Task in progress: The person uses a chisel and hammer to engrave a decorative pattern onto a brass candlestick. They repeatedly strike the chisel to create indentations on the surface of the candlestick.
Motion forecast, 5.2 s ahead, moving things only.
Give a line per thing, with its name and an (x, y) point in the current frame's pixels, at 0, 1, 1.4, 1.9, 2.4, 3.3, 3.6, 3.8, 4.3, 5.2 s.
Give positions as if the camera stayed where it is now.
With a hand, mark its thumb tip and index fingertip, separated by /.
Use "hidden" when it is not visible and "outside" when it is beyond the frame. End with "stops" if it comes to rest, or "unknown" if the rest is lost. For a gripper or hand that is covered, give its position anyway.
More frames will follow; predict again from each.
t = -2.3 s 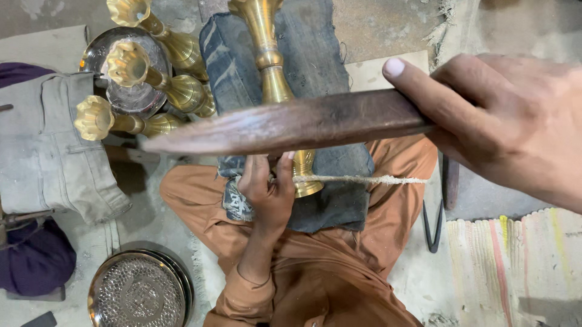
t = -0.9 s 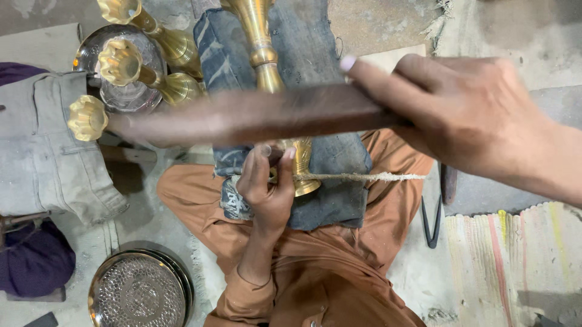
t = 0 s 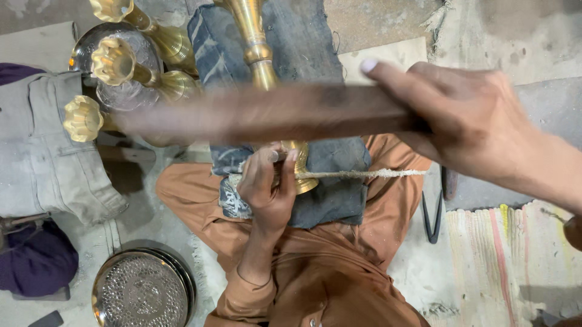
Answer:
dark wooden striking stick: (300, 111) (352, 152) (379, 130) (384, 109) (410, 95) (312, 72) (359, 114) (282, 90) (321, 129) (369, 115)
small metal chisel: (276, 158) hidden hidden (257, 148) (290, 135) (277, 141) (277, 145) (277, 147) hidden hidden
left hand: (290, 158)/(280, 149) (293, 174)/(286, 162) (291, 162)/(283, 152) (283, 152)/(257, 125) (301, 146)/(295, 123) (299, 145)/(287, 138) (298, 148)/(287, 145) (296, 150)/(279, 141) (290, 158)/(284, 156) (289, 148)/(276, 138)
right hand: (390, 114)/(358, 66) (414, 122)/(378, 87) (420, 125)/(384, 85) (450, 121)/(427, 66) (472, 100)/(445, 52) (422, 100)/(378, 47) (410, 101)/(350, 69) (391, 101)/(338, 30) (419, 106)/(353, 57) (456, 101)/(394, 70)

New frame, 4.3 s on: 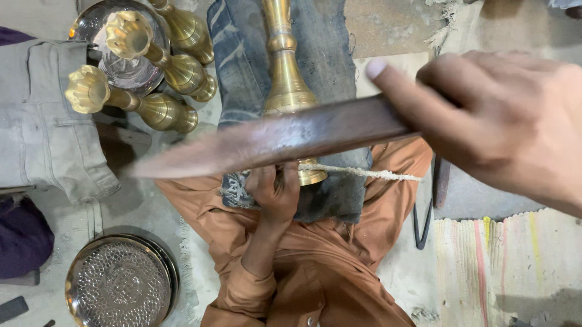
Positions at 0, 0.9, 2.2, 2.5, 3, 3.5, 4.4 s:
dark wooden striking stick: (332, 125) (375, 118) (313, 133) (351, 130) (370, 111) (350, 109) (414, 108)
small metal chisel: hidden hidden hidden hidden (283, 148) (283, 149) (291, 139)
left hand: (289, 156)/(283, 152) (290, 145)/(279, 134) (291, 154)/(277, 153) (290, 159)/(278, 151) (300, 144)/(290, 142) (300, 150)/(290, 144) (306, 144)/(292, 134)
right hand: (426, 113)/(373, 57) (457, 112)/(405, 77) (419, 92)/(342, 82) (415, 109)/(346, 81) (446, 113)/(415, 64) (438, 123)/(414, 70) (467, 128)/(465, 74)

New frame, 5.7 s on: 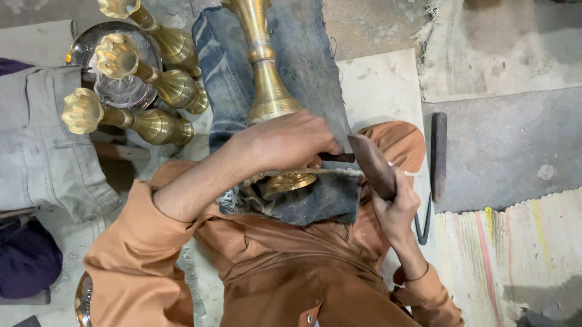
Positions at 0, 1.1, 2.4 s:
dark wooden striking stick: (377, 171) (388, 87) (359, 95)
small metal chisel: (337, 157) (283, 135) (287, 149)
left hand: (317, 164)/(339, 155) (294, 146)/(287, 122) (302, 154)/(288, 147)
right hand: (368, 181)/(391, 168) (435, 108)/(429, 61) (419, 112)/(390, 65)

